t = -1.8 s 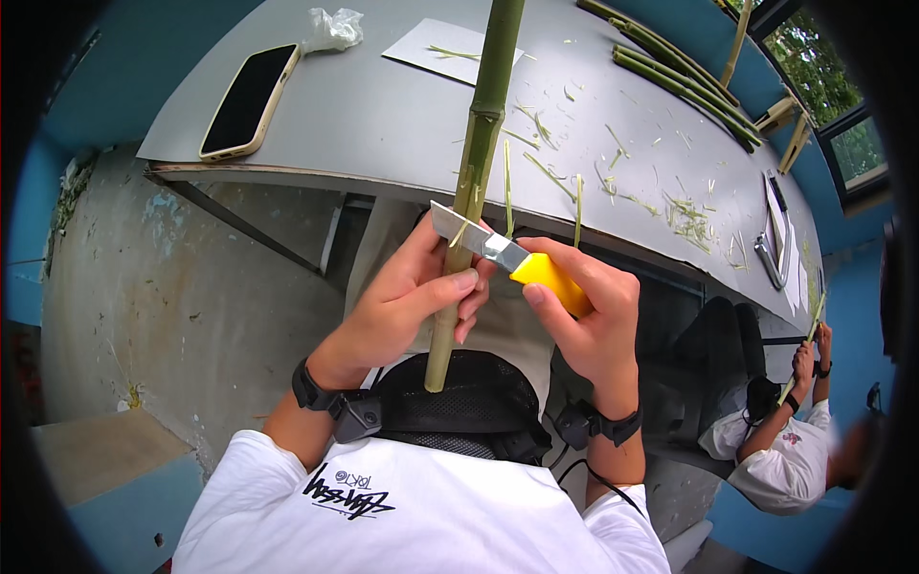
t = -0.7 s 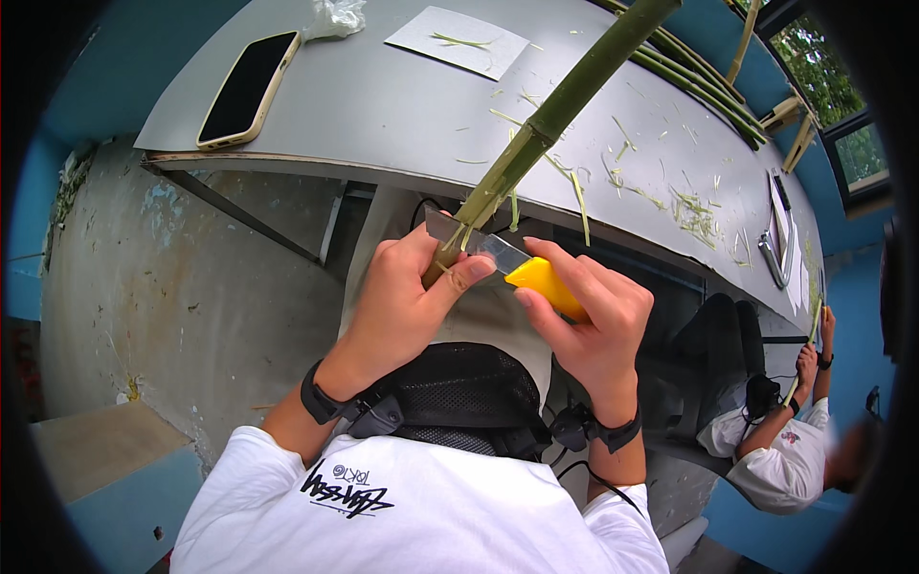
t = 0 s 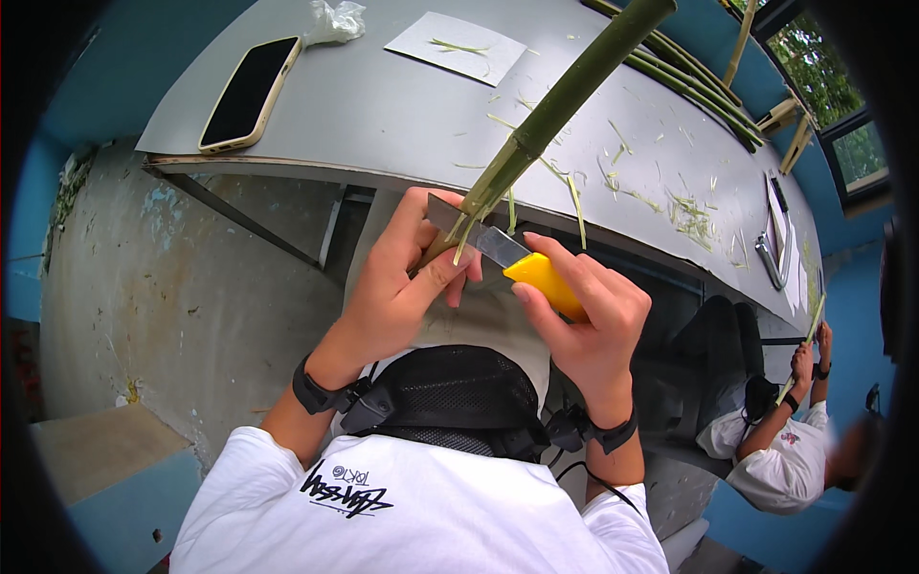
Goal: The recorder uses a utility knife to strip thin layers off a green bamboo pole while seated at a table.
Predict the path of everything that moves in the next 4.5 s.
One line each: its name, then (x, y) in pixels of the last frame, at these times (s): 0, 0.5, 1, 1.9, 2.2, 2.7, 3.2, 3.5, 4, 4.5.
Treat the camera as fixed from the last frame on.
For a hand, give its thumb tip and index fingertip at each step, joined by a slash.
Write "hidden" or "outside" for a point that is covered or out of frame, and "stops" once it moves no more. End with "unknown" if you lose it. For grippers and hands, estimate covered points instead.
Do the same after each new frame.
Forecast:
green bamboo pole: (520, 149) (507, 158) (507, 177) (510, 151) (518, 159) (514, 181) (495, 187) (485, 168) (503, 193) (502, 199)
yellow utility knife: (518, 264) (507, 273) (516, 274) (514, 276) (516, 278) (523, 282) (525, 282) (520, 269) stops
left hand: (468, 253)/(464, 204) (477, 264)/(466, 231) (490, 262)/(454, 242) (470, 269)/(480, 228) (479, 267)/(473, 229) (490, 273)/(459, 251) (492, 273)/(443, 258) (490, 252)/(464, 240) (480, 269)/(476, 217) (478, 270)/(478, 220)

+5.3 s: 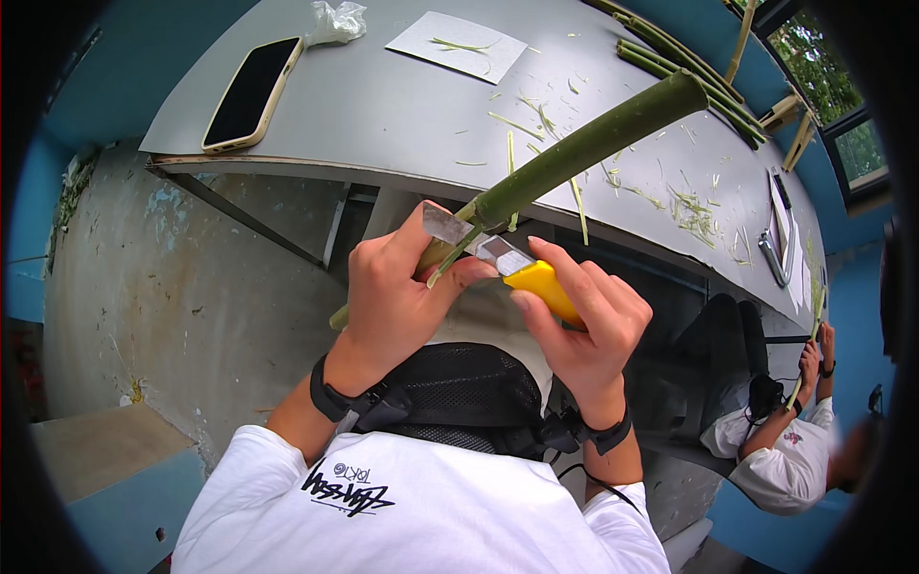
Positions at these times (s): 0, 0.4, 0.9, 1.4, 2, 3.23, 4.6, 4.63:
green bamboo pole: (500, 201) (494, 201) (530, 205) (473, 169) (488, 178) (489, 191) (476, 191) (476, 191)
yellow utility knife: (520, 273) (517, 268) (531, 259) (527, 251) (515, 262) stops
left hand: (503, 270)/(460, 230) (499, 260)/(456, 238) (515, 268)/(465, 271) (474, 253)/(464, 235) (496, 274)/(481, 239) (499, 274)/(465, 250) (496, 269)/(441, 253) (496, 270)/(443, 253)

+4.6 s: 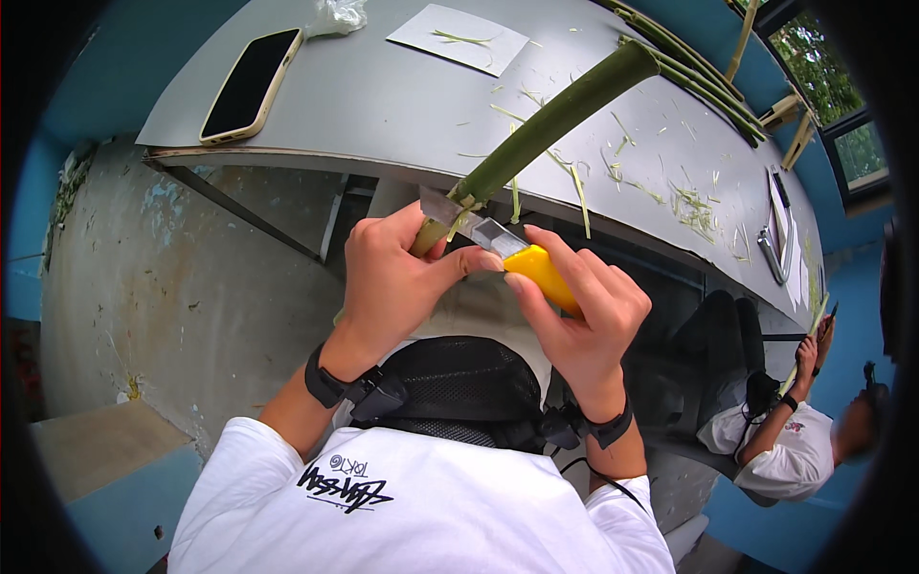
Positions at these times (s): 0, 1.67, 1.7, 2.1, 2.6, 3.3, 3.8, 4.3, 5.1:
green bamboo pole: (480, 182) (464, 158) (456, 158) (460, 174) (459, 190) (465, 197) (466, 196) (458, 172) (471, 183)
yellow utility knife: (517, 257) (531, 226) (533, 225) (502, 250) (501, 263) (505, 265) (506, 263) (514, 247) (508, 256)
left hand: (499, 262)/(445, 244) (490, 228)/(444, 250) (487, 226)/(443, 247) (478, 252)/(471, 248) (484, 287)/(468, 250) (486, 286)/(479, 249) (490, 278)/(469, 249) (492, 256)/(430, 279) (448, 246)/(469, 201)
right hand: (513, 274)/(534, 231) (518, 248)/(544, 206) (519, 248)/(545, 205) (496, 269)/(513, 222) (499, 281)/(513, 232) (504, 282)/(518, 232) (504, 284)/(520, 232) (503, 270)/(528, 222) (501, 278)/(518, 227)

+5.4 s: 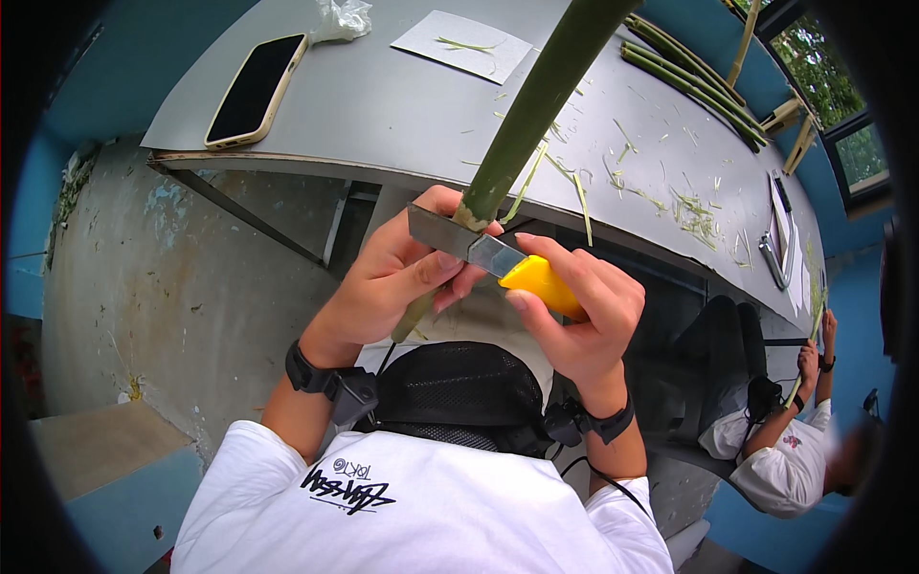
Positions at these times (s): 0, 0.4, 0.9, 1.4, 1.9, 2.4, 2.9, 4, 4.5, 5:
green bamboo pole: (482, 197) (487, 197) (486, 196) (484, 192) (486, 191) (484, 191) (480, 201) (461, 175) (446, 162) (476, 164)
yellow utility knife: (513, 268) (517, 266) (517, 262) (517, 260) (519, 261) (517, 260) (513, 265) (528, 255) (541, 252) (545, 263)
left hand: (460, 253)/(487, 219) (459, 252)/(486, 219) (458, 255)/(477, 220) (490, 267)/(474, 227) (494, 267)/(477, 224) (493, 264)/(476, 226) (495, 265)/(466, 236) (451, 224)/(459, 193) (455, 245)/(469, 178) (477, 275)/(488, 223)
right hand: (508, 289)/(526, 238) (513, 287)/(533, 235) (513, 282)/(532, 234) (512, 280)/(529, 233) (514, 280)/(531, 233) (513, 279)/(530, 231) (515, 286)/(531, 234) (519, 275)/(537, 231) (531, 273)/(547, 228) (537, 281)/(549, 238)

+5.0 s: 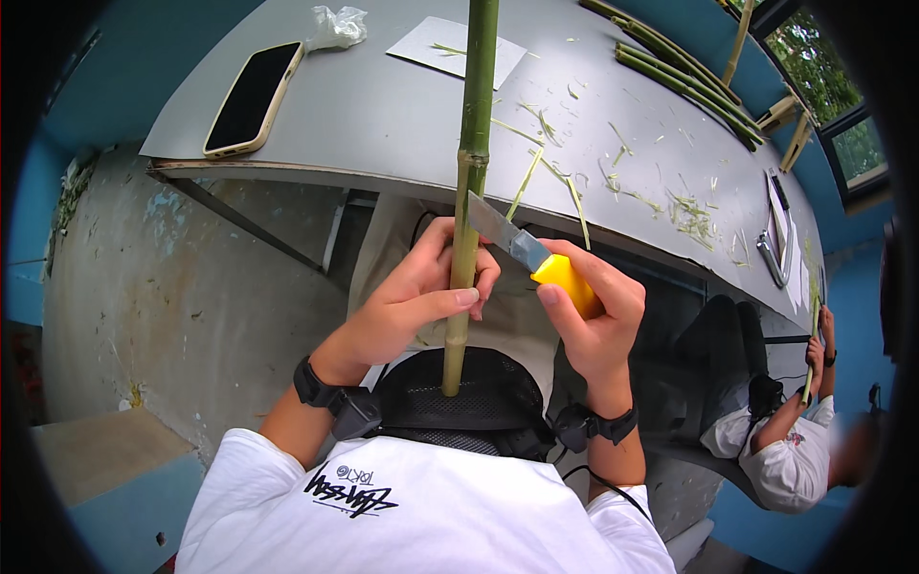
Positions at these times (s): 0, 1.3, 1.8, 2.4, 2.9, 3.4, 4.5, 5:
green bamboo pole: (472, 169) (516, 176) (522, 180) (525, 180) (514, 177) stops
yellow utility knife: (543, 267) (545, 285) (560, 287) (554, 277) (563, 250) (564, 281) (558, 271) (560, 255)
left hand: (475, 280)/(485, 228) (512, 281)/(512, 274) (516, 286)/(519, 265) (515, 275)/(512, 267) (522, 247)/(506, 290) (505, 284)/(525, 239) (526, 269)/(511, 277) (529, 249)/(495, 289)
right hand: (535, 284)/(546, 241) (543, 304)/(551, 257) (562, 305)/(564, 258) (557, 299)/(557, 246) (563, 272)/(568, 222) (564, 301)/(569, 256) (560, 294)/(563, 246) (561, 277)/(569, 229)

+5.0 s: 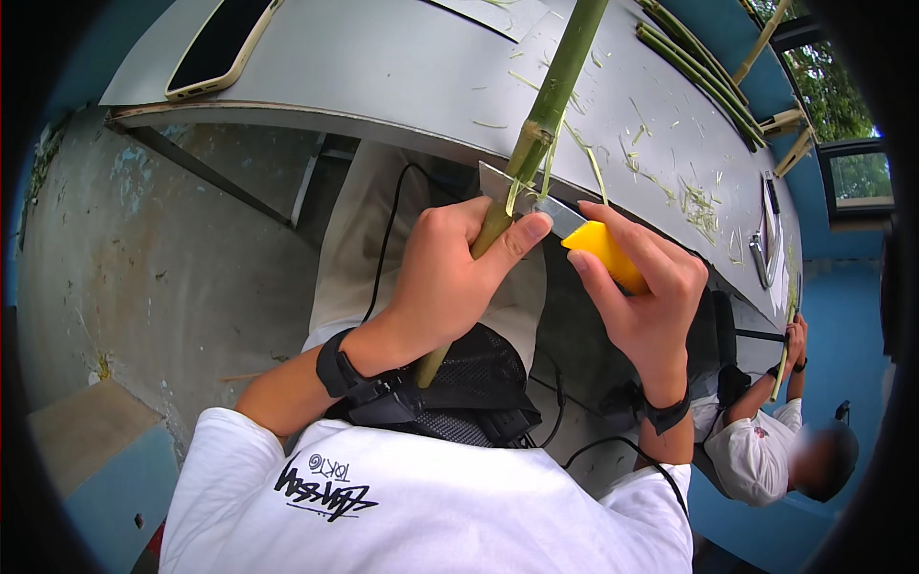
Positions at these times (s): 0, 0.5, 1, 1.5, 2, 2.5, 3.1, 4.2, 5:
yellow utility knife: (574, 234) (580, 246) (572, 250) (572, 234) (573, 223) (569, 225) (595, 234) (549, 276) (557, 273)
left hand: (542, 224)/(496, 262) (545, 236)/(546, 217) (541, 238)/(539, 223) (546, 226)/(512, 269) (556, 205)/(504, 256) (538, 211)/(507, 252) (505, 249)/(498, 220) (505, 258)/(503, 259) (512, 262)/(499, 257)
right hand: (571, 257)/(588, 208) (576, 269)/(588, 223) (570, 272)/(580, 222) (567, 257)/(582, 213) (565, 245)/(590, 208) (565, 247)/(589, 208) (588, 259)/(609, 217) (544, 297)/(563, 255) (555, 295)/(570, 249)

